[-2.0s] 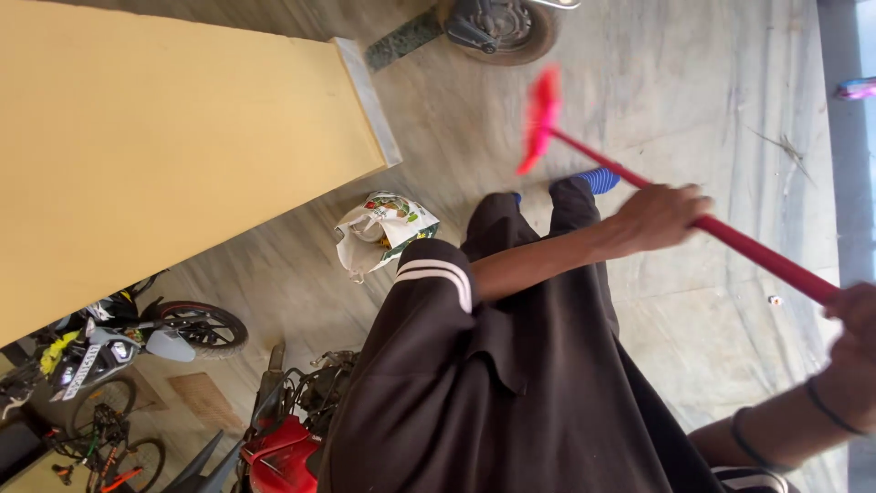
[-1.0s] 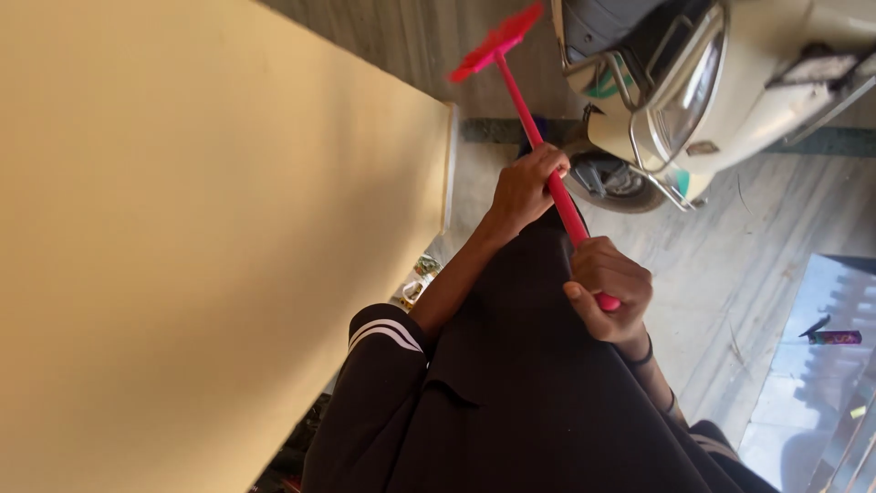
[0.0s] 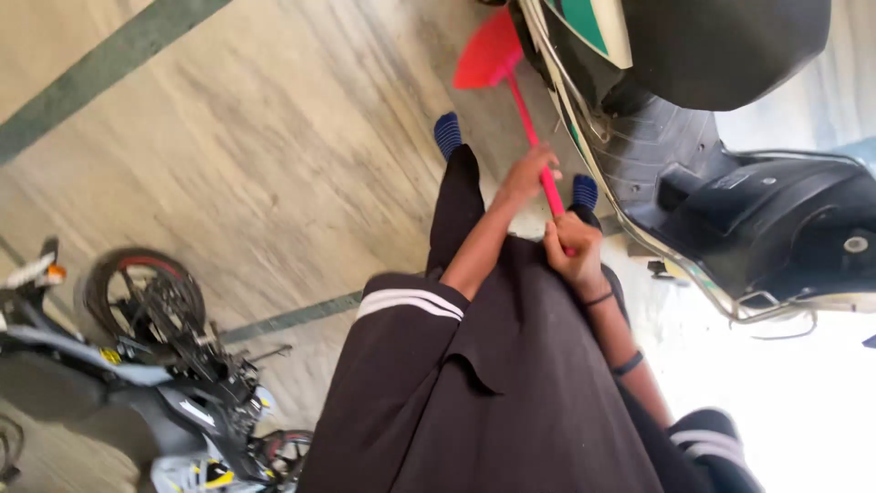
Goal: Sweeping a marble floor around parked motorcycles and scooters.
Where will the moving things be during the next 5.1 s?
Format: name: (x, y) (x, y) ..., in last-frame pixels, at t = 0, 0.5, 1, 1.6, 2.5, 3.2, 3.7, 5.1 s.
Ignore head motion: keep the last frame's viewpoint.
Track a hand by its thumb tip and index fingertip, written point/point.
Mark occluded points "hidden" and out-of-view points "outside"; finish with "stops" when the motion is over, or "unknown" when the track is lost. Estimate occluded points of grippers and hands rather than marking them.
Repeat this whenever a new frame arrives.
pink long-handled broom: (528, 126) (564, 190) (432, 173) (428, 204) (568, 231) (680, 421) (602, 286) (536, 258)
left hand: (559, 174)/(554, 162) (564, 249)/(567, 246) (442, 222)/(446, 211) (437, 225)/(443, 221) (536, 247)/(539, 247) (587, 408)/(595, 402) (499, 267)/(505, 260) (503, 279)/(502, 272)
right hand: (548, 221)/(561, 246) (547, 261)/(529, 287) (449, 349)/(439, 358) (409, 298)/(391, 306) (559, 320)/(541, 322) (647, 486)/(620, 489) (633, 392)/(613, 407) (587, 450)/(560, 447)

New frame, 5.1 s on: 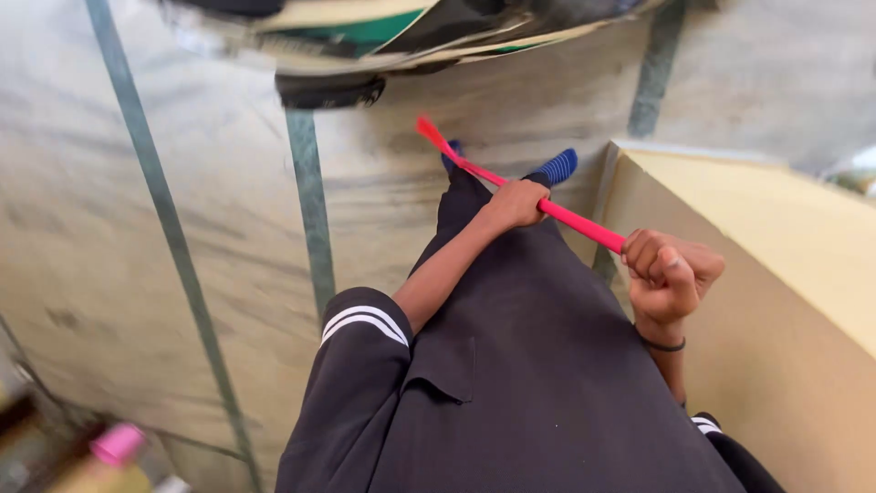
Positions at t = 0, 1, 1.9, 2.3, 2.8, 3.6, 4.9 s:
pink long-handled broom: (495, 179) (322, 288) (163, 225) (195, 301) (119, 193) (122, 194) outside
left hand: (547, 210)/(540, 207) (378, 250)/(376, 248) (194, 185)/(196, 187) (225, 251)/(230, 258) (178, 161)/(179, 166) (180, 169)/(173, 167) outside
right hand: (665, 255)/(662, 280) (291, 285)/(327, 288) (96, 223)/(120, 214) (120, 254)/(143, 258) (94, 254)/(108, 255) (55, 159)/(71, 173) outside

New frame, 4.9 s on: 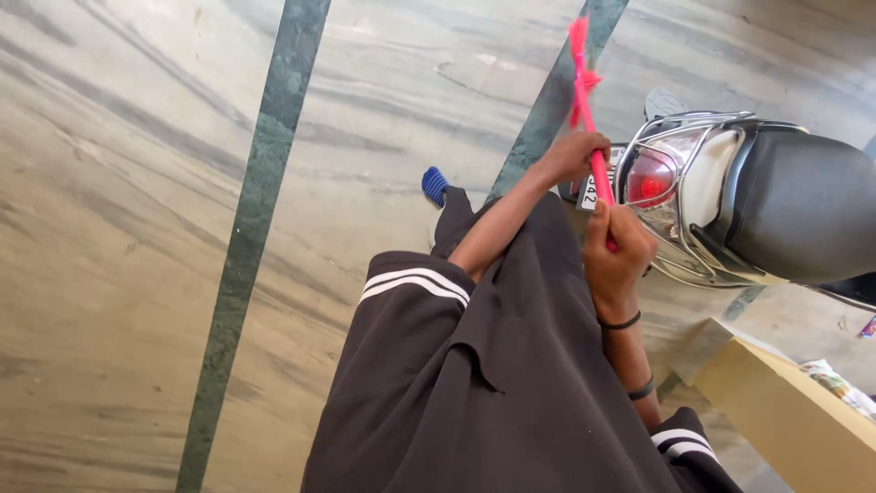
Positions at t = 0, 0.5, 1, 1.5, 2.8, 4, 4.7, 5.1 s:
pink long-handled broom: (589, 123) (525, 37) outside outside outside outside outside outside
left hand: (605, 166)/(603, 161) (595, 72)/(559, 86) (697, 5)/outside outside outside outside outside outside
right hand: (599, 201)/(605, 230) (823, 25)/(771, 76) outside outside outside outside outside outside

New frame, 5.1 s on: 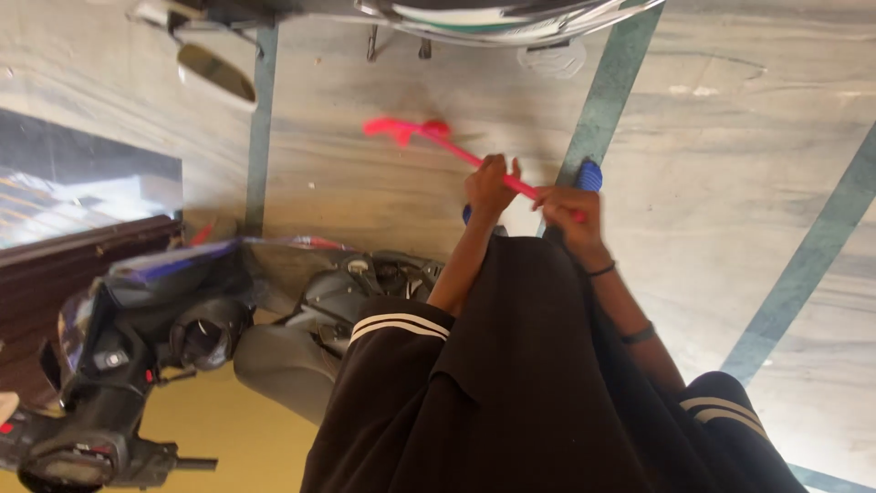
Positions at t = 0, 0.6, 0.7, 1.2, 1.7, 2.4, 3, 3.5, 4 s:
pink long-handled broom: (469, 159) (478, 204) (438, 202) (452, 164) (303, 169) (390, 120) (289, 121) (297, 117) (127, 101)
left hand: (515, 159)/(503, 169) (519, 210)/(512, 205) (496, 200)/(488, 204) (524, 189)/(515, 185) (365, 169)/(357, 166) (453, 145)/(452, 131) (366, 141)/(364, 135) (374, 146)/(375, 138) (241, 139)/(235, 140)
right hand: (549, 208)/(548, 219) (527, 211)/(529, 231) (522, 205)/(527, 222) (520, 236)/(517, 253) (351, 180)/(355, 195) (337, 168)/(339, 178) (325, 168)/(329, 180) (281, 126)/(285, 149) (63, 155)/(69, 158)

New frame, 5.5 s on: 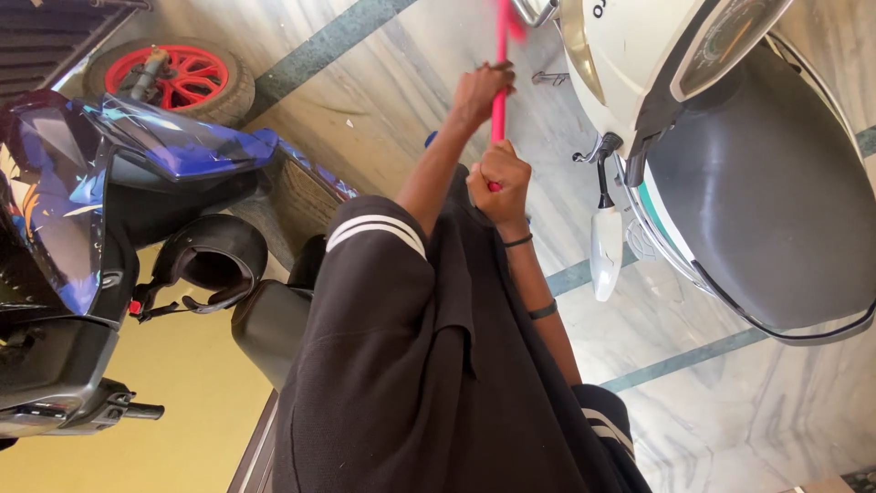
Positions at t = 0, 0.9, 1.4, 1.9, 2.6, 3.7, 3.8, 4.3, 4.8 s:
pink long-handled broom: (501, 68) (385, 47) (411, 239) (400, 208) (355, 258) (280, 168) (273, 156) (236, 68) outside
left hand: (514, 96)/(508, 92) (433, 52)/(424, 54) (492, 209)/(473, 215) (434, 173)/(427, 175) (391, 222)/(384, 219) (333, 135)/(327, 136) (319, 132)/(314, 130) (311, 48)/(313, 41) outside
right hand: (475, 164)/(491, 182) (475, 152)/(479, 163) (584, 305)/(595, 266) (416, 255)/(446, 261) (345, 202)/(366, 213) (263, 84)/(296, 108) (258, 86)/(287, 110) outside/(301, 21) outside

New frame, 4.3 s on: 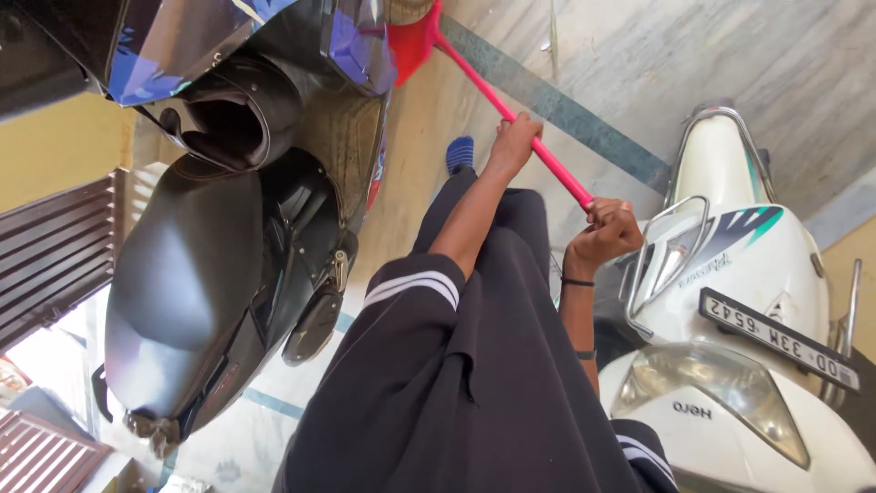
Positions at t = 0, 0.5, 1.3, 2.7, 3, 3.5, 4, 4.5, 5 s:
pink long-handled broom: (495, 103) (694, 114) outside outside outside outside outside outside outside
left hand: (530, 136)/(537, 136) (723, 169)/(727, 153) (796, 39)/(768, 47) (769, 107)/(752, 71) outside outside outside outside outside
right hand: (628, 202)/(601, 228) outside outside outside outside outside outside unknown

